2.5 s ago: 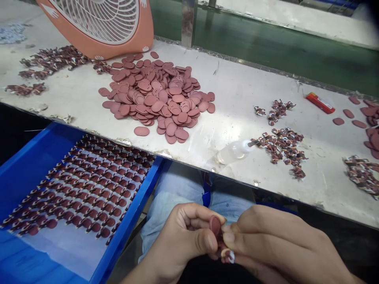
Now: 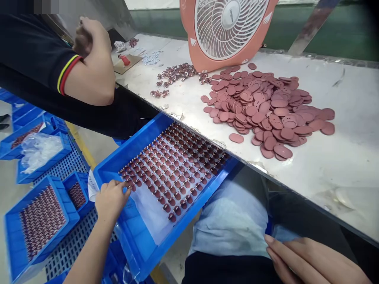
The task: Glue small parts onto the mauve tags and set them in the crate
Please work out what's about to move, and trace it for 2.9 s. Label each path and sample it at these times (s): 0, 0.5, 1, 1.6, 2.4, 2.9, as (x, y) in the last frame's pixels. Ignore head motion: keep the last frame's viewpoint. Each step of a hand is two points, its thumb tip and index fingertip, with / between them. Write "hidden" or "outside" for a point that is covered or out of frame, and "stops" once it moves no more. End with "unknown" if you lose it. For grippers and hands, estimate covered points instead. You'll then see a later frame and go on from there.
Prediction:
mauve oval tag: hidden hidden hidden hidden (314, 172) outside
left hand: (132, 187)/(130, 187) (134, 184)/(129, 185) (203, 162)/(207, 152) (301, 165)/(304, 159) (334, 171)/(336, 167) outside

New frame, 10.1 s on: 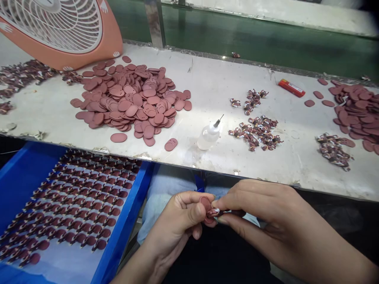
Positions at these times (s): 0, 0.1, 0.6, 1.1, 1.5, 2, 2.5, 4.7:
mauve oval tag: (206, 208) (206, 208) (206, 211) (204, 211) (202, 213) (196, 211) (172, 212) hidden
small brown and white figure part: (214, 212) (214, 212) (213, 218) (210, 222) (207, 224) (203, 214) (179, 215) hidden
left hand: (209, 203)/(214, 208) (209, 203)/(213, 208) (208, 205)/(211, 213) (205, 208)/(209, 215) (202, 210)/(209, 211) (190, 204)/(204, 202) (159, 205)/(187, 201) (45, 211)/(40, 204)
right hand: (223, 217)/(216, 221) (223, 217)/(217, 223) (221, 220)/(225, 234) (222, 220)/(218, 236) (219, 223)/(216, 240) (216, 230)/(201, 205) (187, 217)/(175, 215) (208, 183)/(199, 182)

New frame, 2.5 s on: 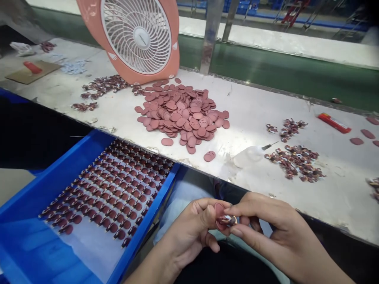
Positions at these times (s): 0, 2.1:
left hand: (214, 206)/(230, 209) (102, 188)/(99, 181)
right hand: (234, 224)/(226, 218) (248, 198)/(242, 195)

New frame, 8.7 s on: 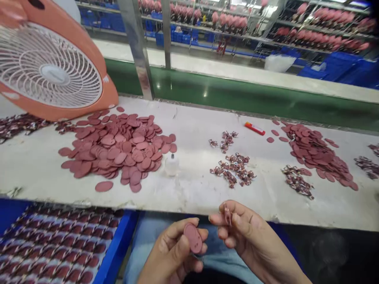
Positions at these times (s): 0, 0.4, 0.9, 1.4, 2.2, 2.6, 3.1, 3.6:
mauve oval tag: hidden (189, 264) (188, 277) (190, 275) outside outside (190, 282) (187, 271)
small brown and white figure part: (228, 215) (218, 245) (203, 268) (200, 278) outside outside outside outside
right hand: (229, 217)/(220, 214) (217, 251)/(208, 241) (204, 281)/(197, 273) outside outside unknown

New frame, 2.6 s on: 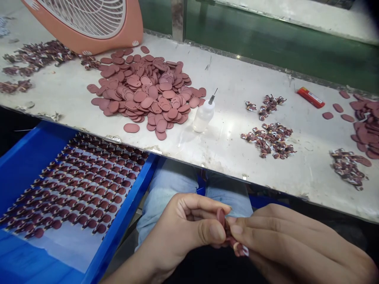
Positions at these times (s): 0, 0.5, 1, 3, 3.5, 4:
mauve oval tag: (221, 220) (221, 215) (214, 207) (87, 205) hidden hidden
small brown and white figure part: (238, 247) (237, 241) (226, 225) (80, 212) hidden hidden
left hand: (227, 219)/(230, 205) (229, 224)/(228, 208) (221, 210)/(222, 203) (87, 199)/(95, 198) (33, 241)/(24, 241) (38, 198)/(45, 196)

